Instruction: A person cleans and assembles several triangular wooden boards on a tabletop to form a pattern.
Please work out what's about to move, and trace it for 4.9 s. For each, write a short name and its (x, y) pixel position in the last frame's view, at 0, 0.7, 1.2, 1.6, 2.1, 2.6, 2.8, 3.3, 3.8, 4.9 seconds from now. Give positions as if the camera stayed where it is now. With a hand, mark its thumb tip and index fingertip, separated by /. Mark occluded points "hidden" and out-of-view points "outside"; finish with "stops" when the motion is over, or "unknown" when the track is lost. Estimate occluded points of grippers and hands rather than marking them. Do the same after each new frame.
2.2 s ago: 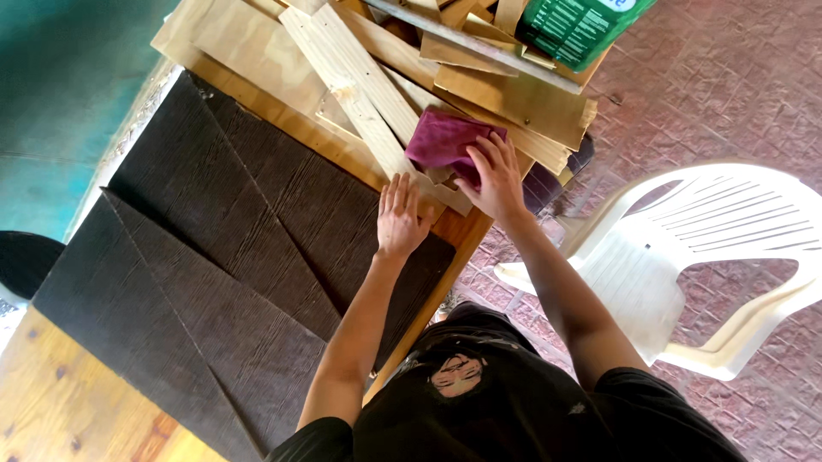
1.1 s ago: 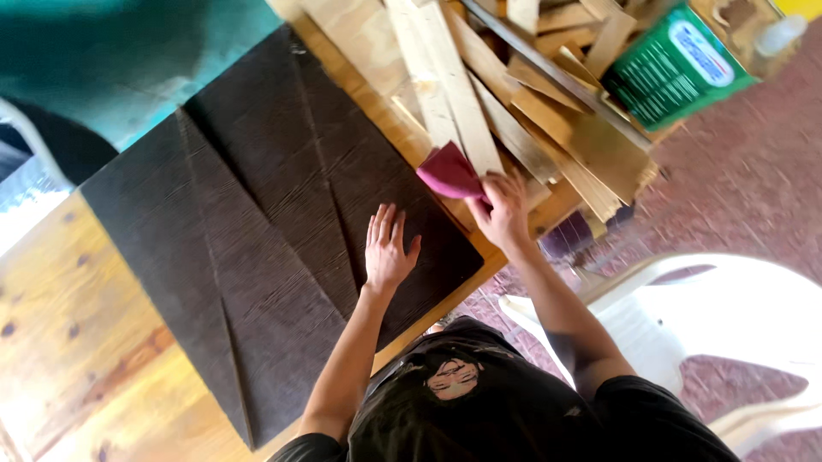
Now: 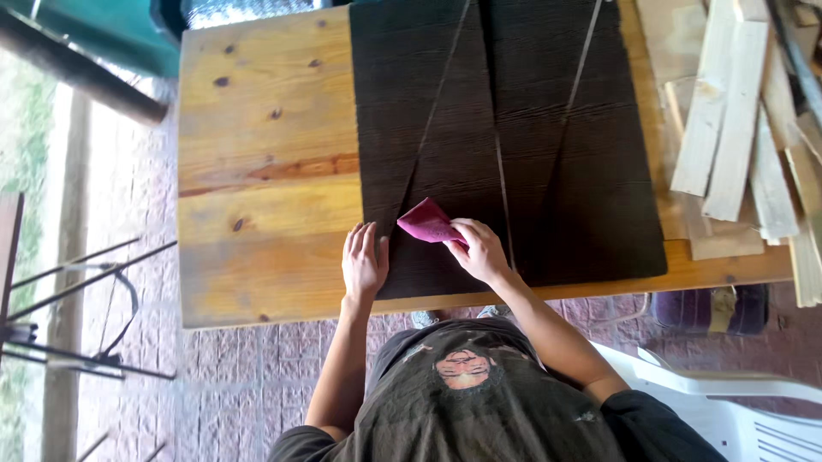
magenta cleaning cloth: (432, 225) (421, 233) (391, 267) (398, 282) (388, 266) (398, 246) (392, 250) (408, 238) (405, 251) (406, 220)
left hand: (385, 238)/(375, 222) (362, 252)/(366, 249) (333, 249)/(349, 249) (345, 258)/(353, 264) (343, 259)/(349, 261) (358, 261)/(352, 250) (353, 260)/(342, 246) (369, 268)/(352, 247) (363, 266)/(355, 260) (374, 263)/(366, 249)
right hand: (444, 238)/(448, 226) (409, 249)/(393, 215) (385, 293)/(357, 279) (385, 305)/(370, 291) (369, 283)/(353, 269) (385, 257)/(367, 240) (376, 262)/(358, 246) (394, 247)/(377, 227) (390, 262)/(370, 245) (391, 227)/(377, 209)

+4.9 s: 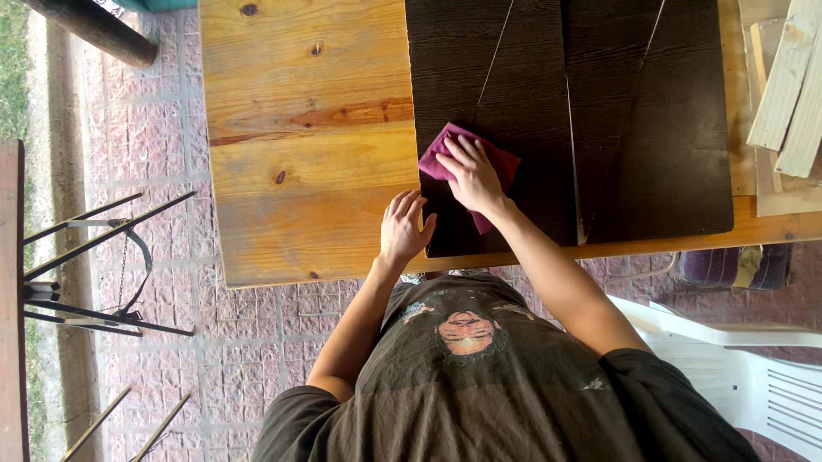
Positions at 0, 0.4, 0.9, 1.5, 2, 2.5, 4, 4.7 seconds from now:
magenta cleaning cloth: (467, 167) (453, 170) (472, 164) (464, 177) (451, 151) (469, 149) (476, 144) (459, 151)
left hand: (435, 214)/(426, 199) (435, 214)/(427, 199) (439, 215)/(430, 201) (438, 214)/(429, 197) (437, 209)/(427, 193) (454, 208)/(432, 180) (455, 193)/(436, 170) (451, 190)/(434, 170)
right hand: (449, 175)/(436, 155) (435, 185)/(418, 162) (451, 172)/(442, 149) (441, 191)/(430, 167) (426, 161)/(416, 141) (446, 156)/(438, 136) (454, 155)/(441, 137) (438, 165)/(424, 147)

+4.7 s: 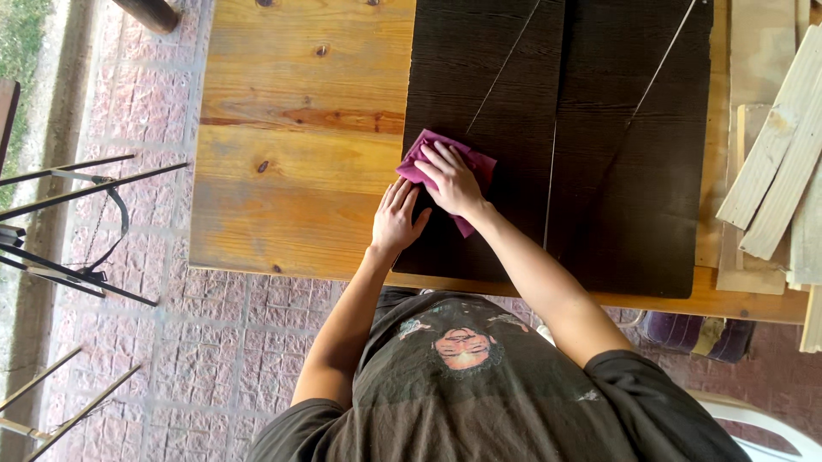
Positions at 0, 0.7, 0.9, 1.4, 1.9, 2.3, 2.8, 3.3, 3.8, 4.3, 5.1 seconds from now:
magenta cleaning cloth: (447, 172) (431, 159) (442, 172) (465, 142) (454, 163) (457, 135) (459, 160) (452, 129) (459, 150) (446, 127) (457, 128)
left hand: (431, 207)/(419, 185) (419, 204)/(409, 180) (418, 209)/(414, 188) (422, 198)/(412, 178) (425, 194)/(412, 178) (426, 195)/(414, 178) (428, 189)/(414, 170) (439, 191)/(428, 167) stops
right hand: (424, 181)/(413, 161) (409, 166)/(397, 144) (419, 179)/(411, 159) (441, 144)/(433, 123) (431, 169)/(421, 149) (433, 136)/(427, 117) (436, 164)/(428, 143) (425, 132)/(421, 110) (435, 153)/(431, 133) (421, 128)/(415, 109) (433, 129)/(429, 108)

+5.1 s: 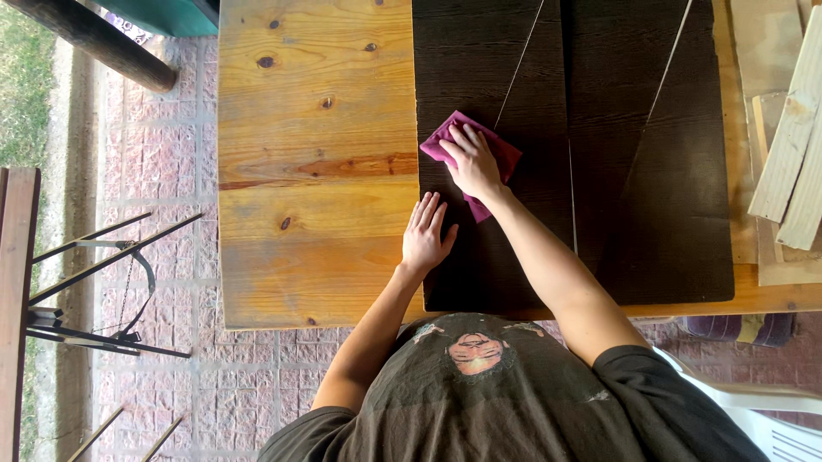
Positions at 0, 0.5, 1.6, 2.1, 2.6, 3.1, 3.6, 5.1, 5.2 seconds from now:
magenta cleaning cloth: (470, 155) (471, 175) (483, 148) (465, 157) (467, 138) (472, 154) (472, 140) (502, 113) (498, 107)
left hand: (458, 222)/(447, 202) (458, 220)/(446, 202) (467, 196)/(455, 177) (460, 197)/(455, 177) (462, 197)/(455, 177) (463, 196)/(455, 177) (463, 195)/(455, 176) (481, 160)/(472, 144) (480, 159)/(471, 142)
right hand: (446, 159)/(439, 140) (447, 180)/(439, 162) (459, 151)/(451, 135) (441, 164)/(431, 147) (443, 141)/(434, 124) (448, 160)/(439, 145) (448, 146)/(438, 126) (477, 115)/(472, 94) (472, 110)/(467, 88)

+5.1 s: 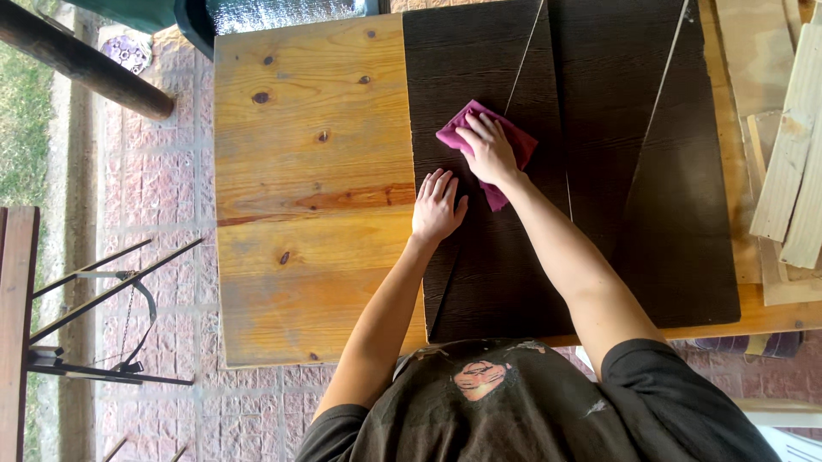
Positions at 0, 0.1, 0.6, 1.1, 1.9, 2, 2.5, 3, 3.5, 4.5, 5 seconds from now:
magenta cleaning cloth: (487, 145) (483, 139) (482, 155) (454, 144) (445, 140) (445, 145) (457, 135) (460, 150) (462, 123) (487, 128) (491, 105)
left hand: (467, 194)/(457, 178) (466, 194)/(457, 177) (467, 195)/(457, 179) (465, 193)/(456, 177) (464, 193)/(456, 178) (464, 193)/(456, 178) (466, 193)/(457, 176) (469, 196)/(459, 179) (470, 193)/(459, 175) (467, 150)/(453, 127) (467, 143)/(455, 123)
right hand: (462, 148)/(456, 128) (457, 143)/(451, 122) (458, 161)/(448, 143) (429, 151)/(418, 134) (422, 149)/(410, 134) (423, 156)/(410, 141) (433, 143)/(422, 128) (437, 160)/(425, 145) (437, 126)/(426, 109) (467, 135)/(458, 111) (471, 109)/(465, 84)

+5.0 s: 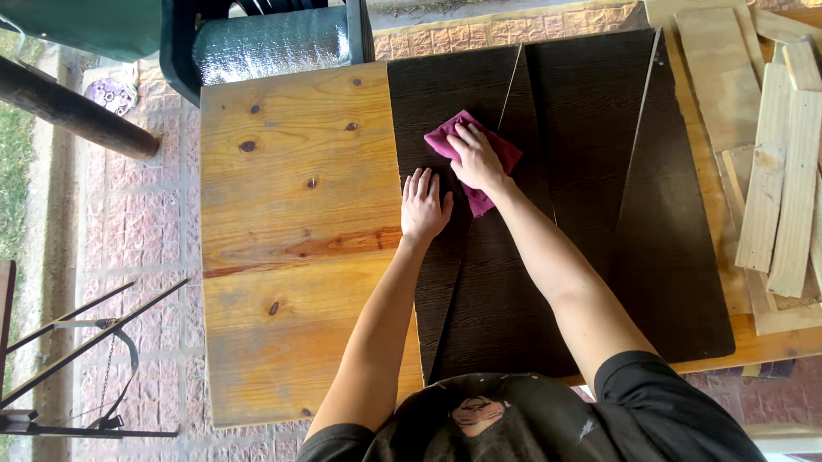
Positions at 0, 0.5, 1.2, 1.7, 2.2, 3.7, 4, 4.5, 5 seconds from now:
magenta cleaning cloth: (473, 154) (483, 155) (468, 160) (442, 150) (455, 148) (452, 152) (467, 133) (435, 128) (458, 116)
left hand: (451, 193)/(438, 174) (452, 191)/(438, 173) (447, 191)/(437, 171) (445, 192)/(437, 171) (448, 191)/(441, 173) (437, 174)/(433, 160) (444, 166)/(430, 151) (435, 164)/(430, 149) (435, 165)/(434, 150)
right hand: (453, 159)/(446, 135) (460, 162)/(458, 135) (444, 165)/(440, 145) (421, 155)/(412, 142) (434, 145)/(429, 134) (439, 151)/(434, 138) (449, 129)/(445, 116) (412, 131)/(405, 120) (429, 113)/(427, 97)

